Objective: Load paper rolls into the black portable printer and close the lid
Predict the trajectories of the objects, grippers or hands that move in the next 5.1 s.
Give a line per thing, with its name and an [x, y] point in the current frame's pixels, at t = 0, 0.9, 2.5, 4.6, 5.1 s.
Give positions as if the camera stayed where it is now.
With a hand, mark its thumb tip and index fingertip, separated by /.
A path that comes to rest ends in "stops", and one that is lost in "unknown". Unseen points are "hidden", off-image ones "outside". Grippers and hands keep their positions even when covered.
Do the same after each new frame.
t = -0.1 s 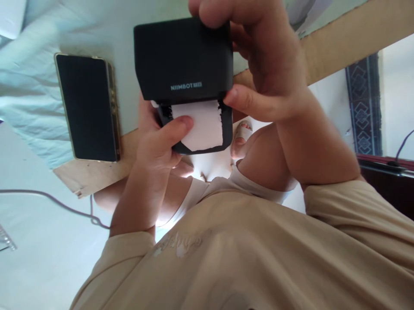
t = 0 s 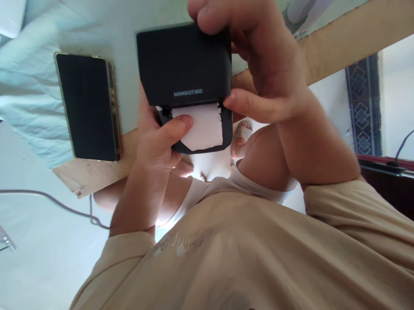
black portable printer: [190, 86] [194, 92] [194, 94] [196, 88] [200, 86]
thick white paper roll: [199, 125] [205, 138] [206, 136] [202, 125] [206, 93]
left hand: [194, 118]/[165, 69] [186, 111]/[168, 57] [182, 111]/[171, 59] unknown

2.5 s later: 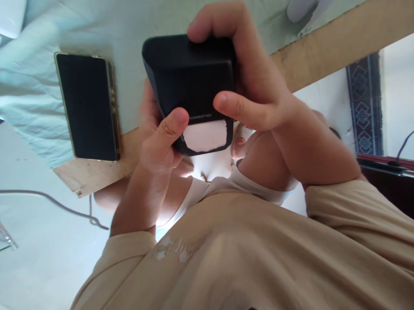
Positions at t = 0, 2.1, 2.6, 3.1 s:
black portable printer: [193, 93] [195, 87] [199, 85] [198, 92]
thick white paper roll: [205, 135] [201, 125] [205, 93] [202, 99]
right hand: [222, 96]/[185, 35] [231, 93]/[198, 15] [376, 27]/outside [206, 67]/[202, 71]

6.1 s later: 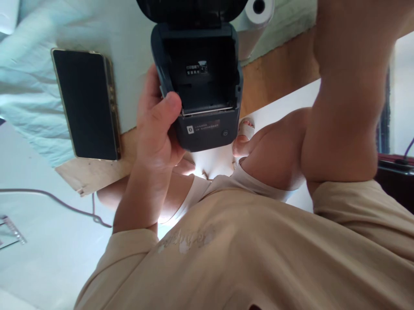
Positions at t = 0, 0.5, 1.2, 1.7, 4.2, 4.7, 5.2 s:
black portable printer: [198, 84] [193, 82] [198, 89] [194, 89] [190, 86] [194, 92] [195, 93]
thin white paper roll: hidden hidden [203, 59] [198, 90] [201, 132] [204, 144] [206, 142]
left hand: [176, 91]/[180, 59] [177, 92]/[176, 75] [175, 93]/[179, 65] [162, 86]/[178, 65] unknown

